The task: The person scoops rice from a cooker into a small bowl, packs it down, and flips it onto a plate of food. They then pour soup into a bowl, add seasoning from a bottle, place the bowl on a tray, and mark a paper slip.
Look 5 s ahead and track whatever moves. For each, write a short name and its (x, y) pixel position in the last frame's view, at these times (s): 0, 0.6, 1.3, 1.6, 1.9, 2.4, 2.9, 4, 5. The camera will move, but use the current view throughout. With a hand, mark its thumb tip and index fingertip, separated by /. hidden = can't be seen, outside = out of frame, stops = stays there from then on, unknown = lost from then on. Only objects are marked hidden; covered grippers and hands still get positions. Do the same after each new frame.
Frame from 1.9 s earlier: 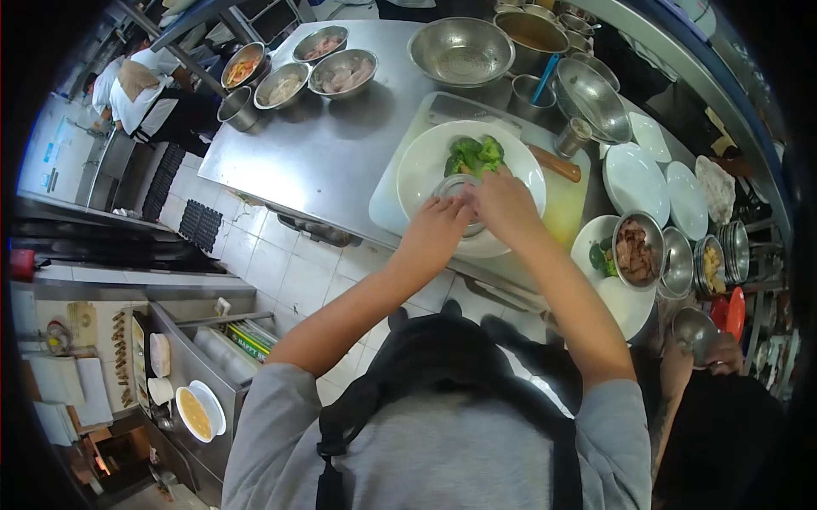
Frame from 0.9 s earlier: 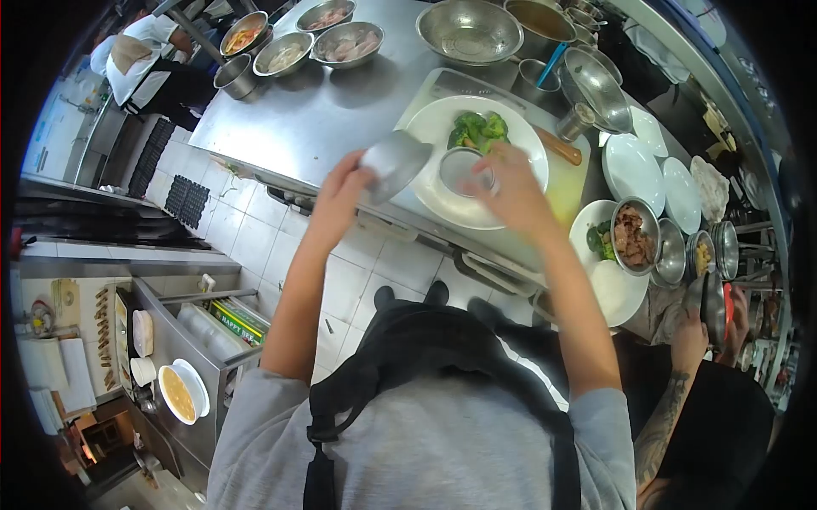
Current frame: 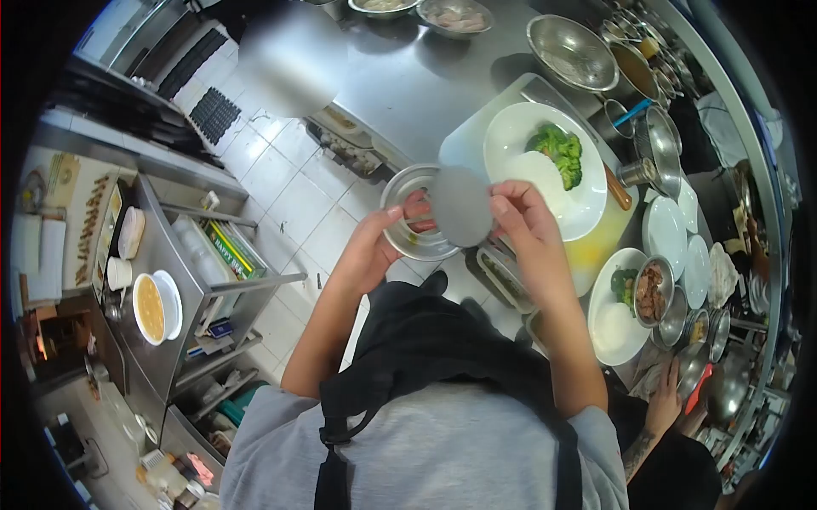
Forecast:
small steel bowl: (420, 213) (317, 336) outside outside hidden hidden hidden hidden hidden
round translucent plastic liner: (461, 207) (316, 337) outside hidden hidden hidden hidden hidden hidden
pink cloth: (200, 468) (200, 468) (200, 468) (200, 468) (200, 468) (201, 471) (182, 467) (188, 466) (138, 393)
left hand: (396, 208)/(420, 199) (290, 344)/(313, 331) outside outside outside (203, 468)/(196, 467) (180, 474)/(180, 470) (182, 462)/(179, 460) (141, 392)/(135, 396)
right hand: (506, 198)/(500, 197) (379, 278)/(378, 269) outside/(256, 509) (222, 494)/(223, 494) (125, 470)/(129, 466) (196, 469)/(195, 471) (172, 465)/(172, 458) (105, 394)/(100, 380) (125, 378)/(123, 377)

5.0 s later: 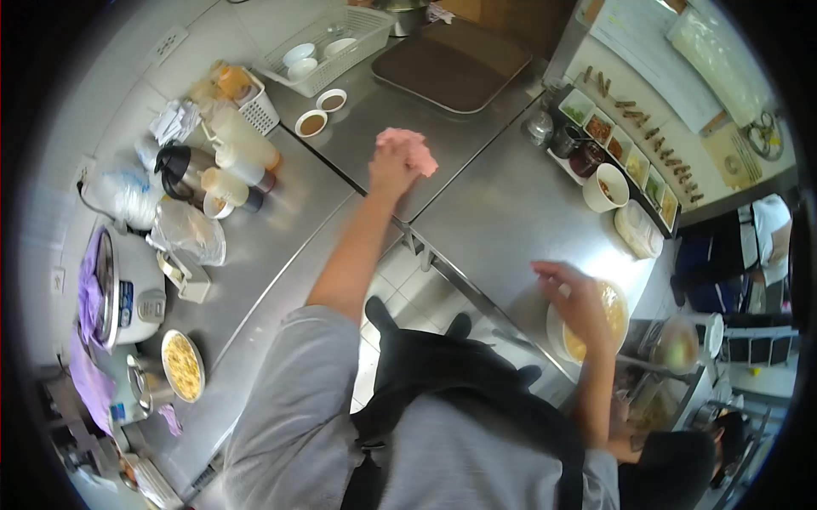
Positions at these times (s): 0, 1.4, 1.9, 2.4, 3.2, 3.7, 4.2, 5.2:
pink cloth: (408, 149) (600, 262) (612, 274) (603, 335) (488, 266) (431, 209) (445, 212) (261, 214)
white bowl of yellow soup: (594, 321) (595, 326) (590, 325) (576, 309) (469, 205) (424, 153) (418, 138) (428, 137)
white saucer plate: (559, 331) (577, 324) (573, 321) (562, 308) (466, 214) (418, 170) (415, 158) (425, 155)
left hand: (416, 163)/(408, 144) (565, 293)/(565, 283) (559, 294)/(561, 286) (535, 280)/(540, 271) (424, 218)/(423, 211) (393, 184)/(386, 182) (406, 187)/(408, 181) (242, 198)/(230, 181)
right hand: (545, 283)/(541, 265) (607, 278)/(602, 275) (623, 291)/(623, 290) (607, 332)/(600, 337) (505, 243)/(505, 250) (449, 188)/(449, 190) (448, 216)/(459, 211) (250, 185)/(253, 147)

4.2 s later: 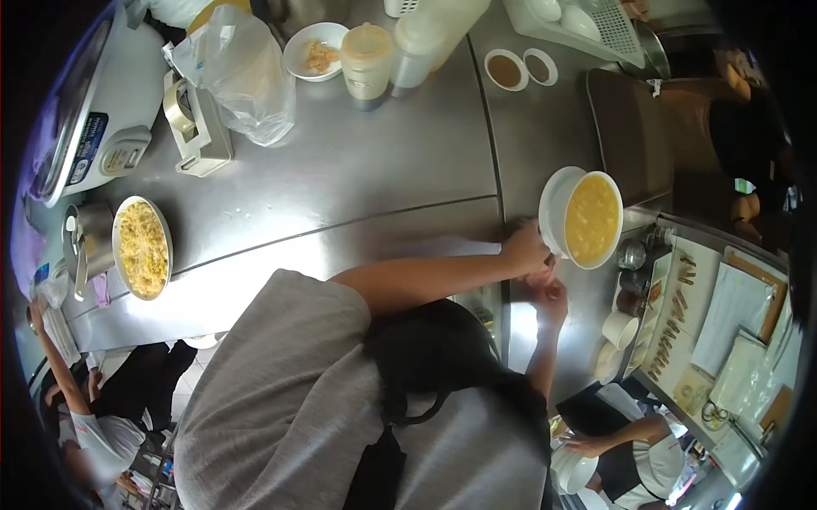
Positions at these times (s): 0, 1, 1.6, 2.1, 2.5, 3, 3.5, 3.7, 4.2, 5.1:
pink cloth: (541, 275) (401, 157) (419, 161) (415, 149) (411, 151) (415, 169) (413, 169) (411, 168) (410, 171) (403, 172)
clear squeeze bottle of dark red seasoning: (415, 51) (426, 64) (655, 238) (644, 281) (657, 286) (662, 241) (486, 119) stops
left hand: (547, 248)/(545, 232) (390, 113)/(385, 64) (402, 181)/(384, 145) (402, 151)/(394, 135) (402, 159)/(399, 138) (411, 175)/(397, 172) (411, 181)/(398, 178) (411, 178)/(401, 168) (455, 209)/(441, 179) (527, 280)/(510, 265)
right hand: (541, 281)/(548, 280) (410, 96)/(458, 51) (638, 252)/(654, 229) (641, 280)/(644, 268) (657, 288)/(658, 282) (643, 265)/(673, 242) (458, 146)/(500, 100) (467, 177)/(500, 140) (554, 268)/(545, 265) (606, 334)/(602, 335)

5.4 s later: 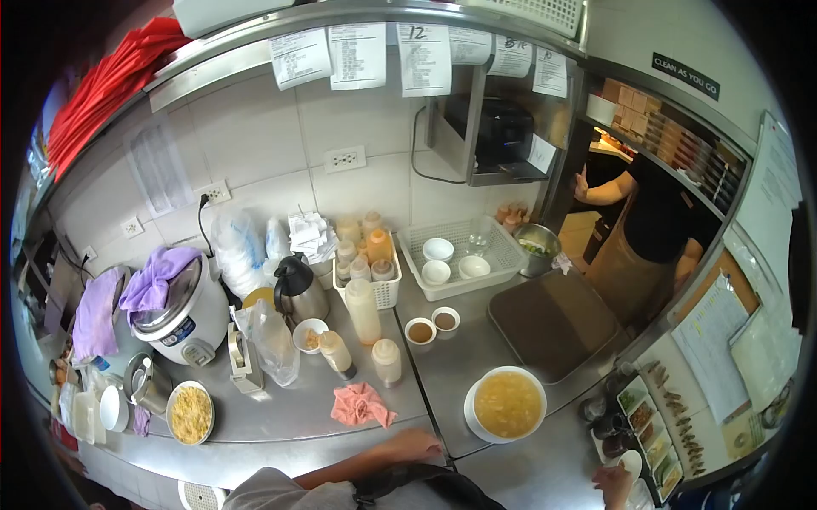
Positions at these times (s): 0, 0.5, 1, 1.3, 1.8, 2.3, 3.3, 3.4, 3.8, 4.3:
white bowl of yellow soup: (507, 403) (507, 403) (507, 403) (507, 403) (504, 404) (510, 402) (556, 316) stops
white saucer plate: (498, 411) (498, 411) (498, 411) (498, 411) (500, 411) (496, 413) (549, 326) stops
wooden clothespin: hidden (702, 467) (701, 446) (706, 434) hidden hidden (590, 313) (589, 315) (593, 312) hidden
left hand: (435, 454)/(438, 449) (439, 462)/(445, 460) (456, 468)/(460, 465) (446, 453)/(453, 447) (479, 376)/(483, 382) (483, 379)/(490, 377) (534, 293)/(537, 294) (533, 295)/(535, 295) (515, 302)/(517, 305) (424, 82)/(416, 62)
right hand: (616, 455)/(605, 469) (692, 463)/(693, 460) (703, 443)/(703, 441) (710, 445)/(708, 441) (550, 408)/(549, 407) (547, 422)/(542, 417) (585, 329)/(580, 326) (584, 331)/(578, 327) (537, 383)/(531, 384) (490, 434)/(480, 444)

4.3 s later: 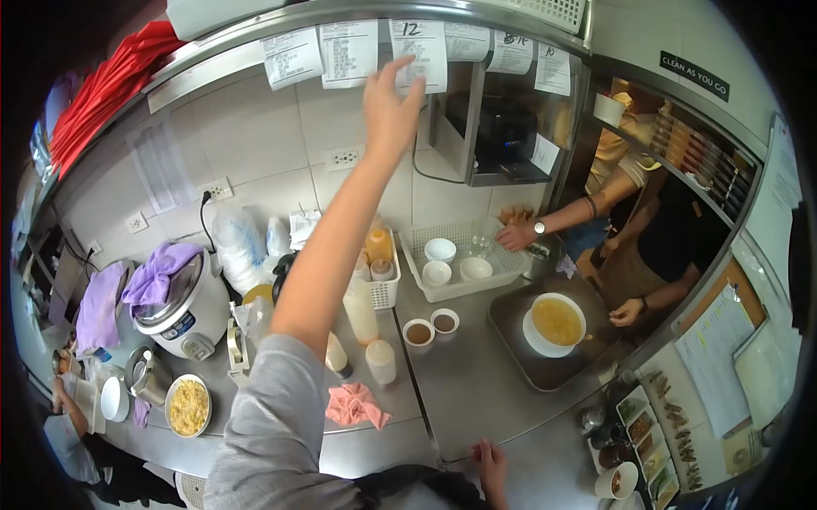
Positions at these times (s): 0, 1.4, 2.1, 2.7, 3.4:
paper order slip marked 12: (419, 56) (455, 419) (458, 422) (457, 422) (446, 72)
left hand: (418, 80)/(409, 59) (442, 438)/(447, 408) (447, 441)/(454, 409) (446, 440)/(449, 404) (424, 74)/(439, 62)
right hand: (483, 441)/(472, 450) (443, 420)/(446, 420) (462, 425)/(465, 423) (483, 423)/(486, 422) (496, 439)/(505, 429)

